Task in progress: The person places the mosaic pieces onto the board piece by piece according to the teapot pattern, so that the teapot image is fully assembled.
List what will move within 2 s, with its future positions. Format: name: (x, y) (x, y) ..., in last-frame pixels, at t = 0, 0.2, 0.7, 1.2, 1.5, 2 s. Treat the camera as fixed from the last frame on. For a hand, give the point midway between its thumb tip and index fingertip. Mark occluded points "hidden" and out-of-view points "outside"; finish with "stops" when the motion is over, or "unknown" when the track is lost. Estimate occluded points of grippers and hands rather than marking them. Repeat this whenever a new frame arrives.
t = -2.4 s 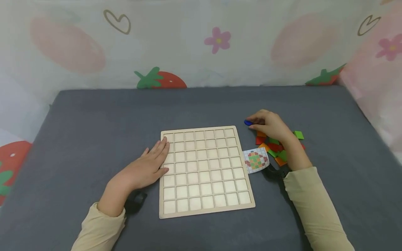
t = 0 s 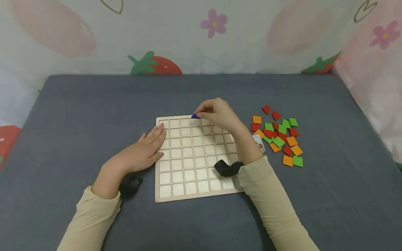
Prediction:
blue semicircle tile: (195, 116) (196, 121) (196, 125) stops

